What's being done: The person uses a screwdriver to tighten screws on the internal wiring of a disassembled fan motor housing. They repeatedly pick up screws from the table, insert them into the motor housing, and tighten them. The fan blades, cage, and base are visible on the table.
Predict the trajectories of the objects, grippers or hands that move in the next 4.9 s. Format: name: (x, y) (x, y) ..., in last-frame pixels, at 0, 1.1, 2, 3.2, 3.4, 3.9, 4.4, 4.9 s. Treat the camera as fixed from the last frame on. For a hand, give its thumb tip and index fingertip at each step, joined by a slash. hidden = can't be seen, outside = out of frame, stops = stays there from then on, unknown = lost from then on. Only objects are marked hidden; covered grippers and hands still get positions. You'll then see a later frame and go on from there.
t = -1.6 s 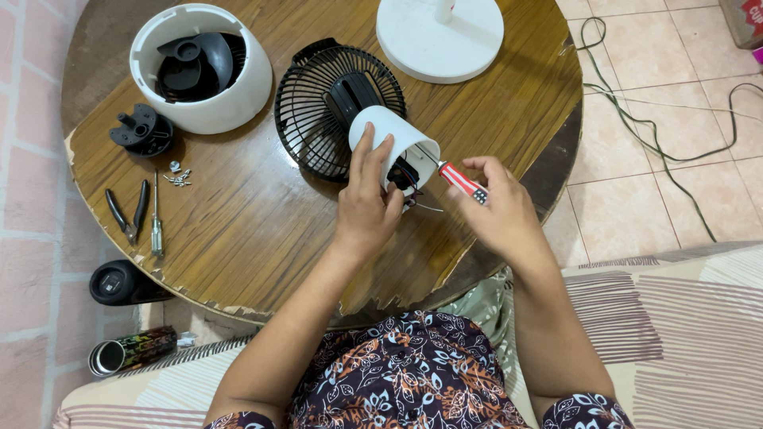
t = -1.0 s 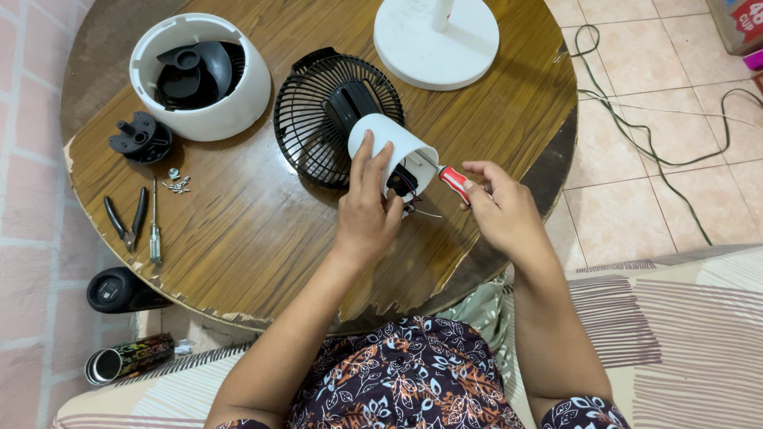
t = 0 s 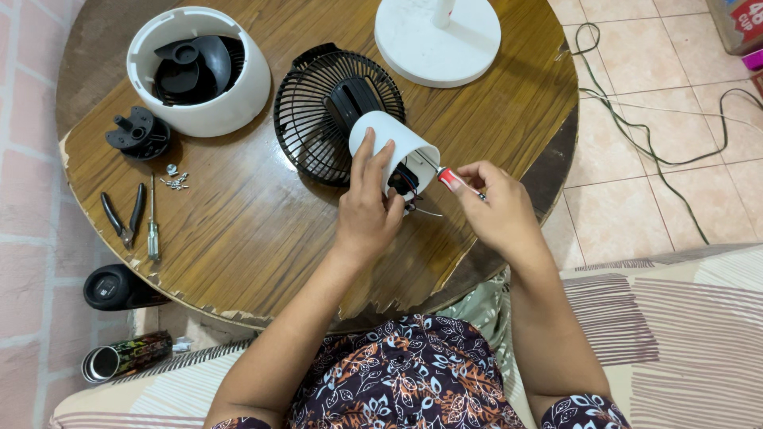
right hand: (452, 181)/(463, 173) (458, 199)/(468, 166) (462, 199)/(467, 170) (460, 184)/(462, 166) (460, 180)/(461, 161) (459, 188)/(464, 173) (447, 195)/(464, 171) (452, 188)/(461, 178)

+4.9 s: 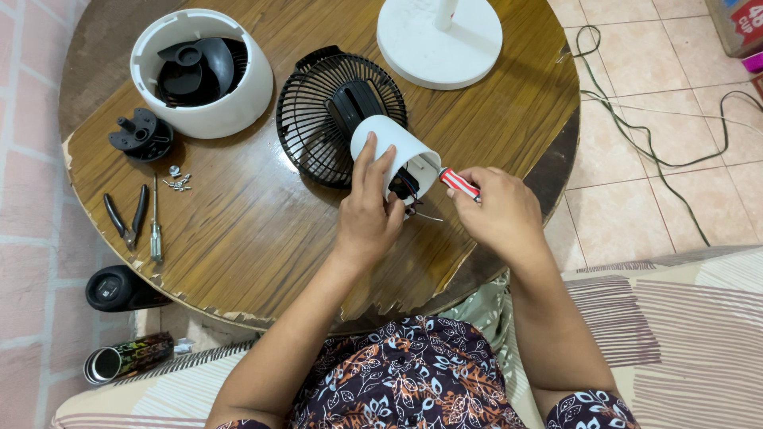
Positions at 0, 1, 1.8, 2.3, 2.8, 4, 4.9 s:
screwdriver with stars-and-stripes handle: (452, 179) (447, 182) (442, 188) (445, 191) (445, 192) (480, 207) (448, 168)
left hand: (392, 198)/(389, 147) (389, 200)/(389, 151) (387, 202)/(399, 149) (383, 205)/(397, 158) (381, 208)/(395, 160) (365, 196)/(369, 147) (357, 197)/(344, 150)
right hand: (452, 189)/(461, 180) (446, 200)/(448, 186) (455, 217)/(453, 169) (454, 214)/(451, 173) (448, 213)/(430, 194) (497, 231)/(473, 210) (453, 186)/(456, 155)

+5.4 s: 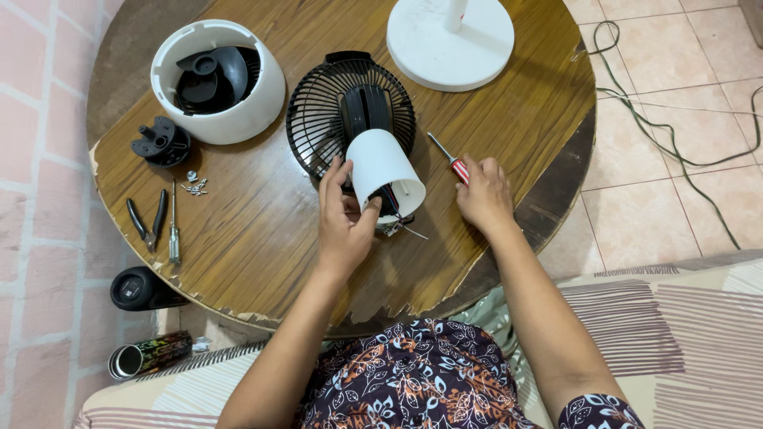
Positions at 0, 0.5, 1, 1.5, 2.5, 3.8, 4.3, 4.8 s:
white fan motor housing with black cage: (364, 137) (354, 145) (344, 142) stops
small silver screw: hidden hidden hidden hidden hidden (187, 189) (211, 223) (242, 239)
left hand: (375, 201)/(349, 162) (365, 218)/(332, 173) (292, 222)/(262, 189) (185, 253)/(181, 246) (166, 233)/(167, 228) (171, 225)/(172, 223) (189, 237)/(193, 239) (240, 241)/(253, 241)
right hand: (458, 186)/(467, 155) (437, 186)/(442, 162) (366, 212)/(362, 197) (234, 262)/(213, 255) (192, 198)/(187, 193) (184, 187)/(188, 181) (211, 221)/(215, 212) (251, 242)/(243, 235)

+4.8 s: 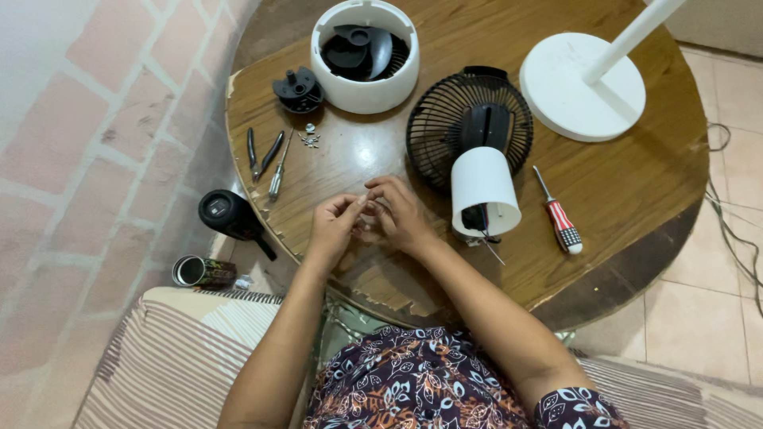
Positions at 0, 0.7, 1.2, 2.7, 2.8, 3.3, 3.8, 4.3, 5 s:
screwdriver with stars-and-stripes handle: (556, 211) (556, 211) (549, 215) (496, 226) (496, 227) (501, 229) (542, 249) (578, 253) (570, 237)
white fan motor housing with black cage: (476, 151) (476, 151) (476, 151) (476, 151) (476, 151) (476, 151) (476, 151) (495, 145) (501, 144)
small silver screw: (366, 198) (457, 206) (461, 194) (446, 192) (446, 192) (448, 191) (494, 207) hidden hidden
left hand: (362, 199)/(369, 204) (447, 206)/(453, 203) (454, 194)/(457, 188) (437, 193)/(433, 180) (438, 194)/(433, 180) (445, 202)/(444, 176) (475, 223)/(464, 163) (515, 215)/(504, 157) (535, 220)/(516, 157)
right hand: (375, 204)/(373, 195) (506, 223)/(514, 214) (554, 228)/(573, 214) (530, 241)/(523, 217) (529, 242)/(522, 217) (530, 245)/(528, 222) (570, 265)/(568, 243) (610, 272)/(611, 251) (607, 252)/(609, 235)

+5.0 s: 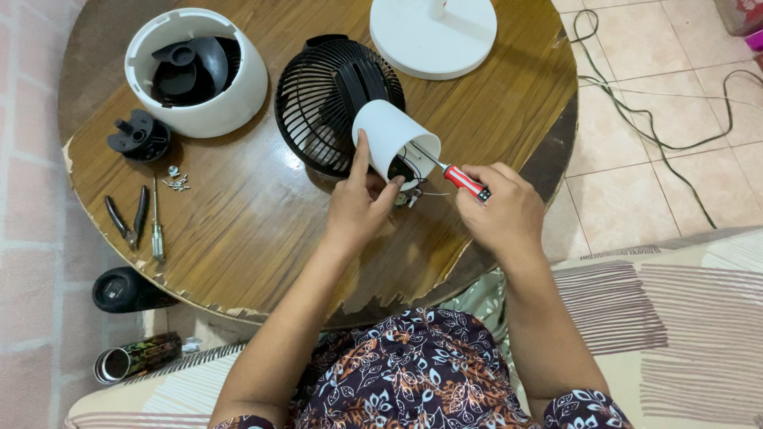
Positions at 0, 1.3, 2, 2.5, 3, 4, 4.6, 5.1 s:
right hand: (466, 188)/(464, 170) (457, 192)/(465, 176) (441, 201)/(459, 175) (449, 188)/(455, 181) (448, 197)/(460, 174) (446, 191)/(458, 181) (445, 199)/(457, 176) (446, 182)/(448, 163)

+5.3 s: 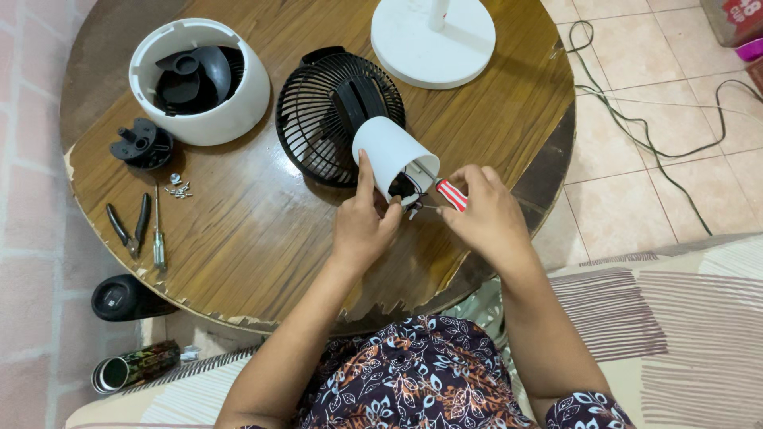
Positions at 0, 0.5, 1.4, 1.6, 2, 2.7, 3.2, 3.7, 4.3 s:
right hand: (443, 209)/(459, 179) (446, 191)/(449, 186) (435, 208)/(455, 181) (440, 203)/(455, 187) (443, 190)/(448, 190) (446, 191)/(450, 185) (446, 196)/(453, 190) (445, 203)/(457, 186) (440, 206)/(457, 184)

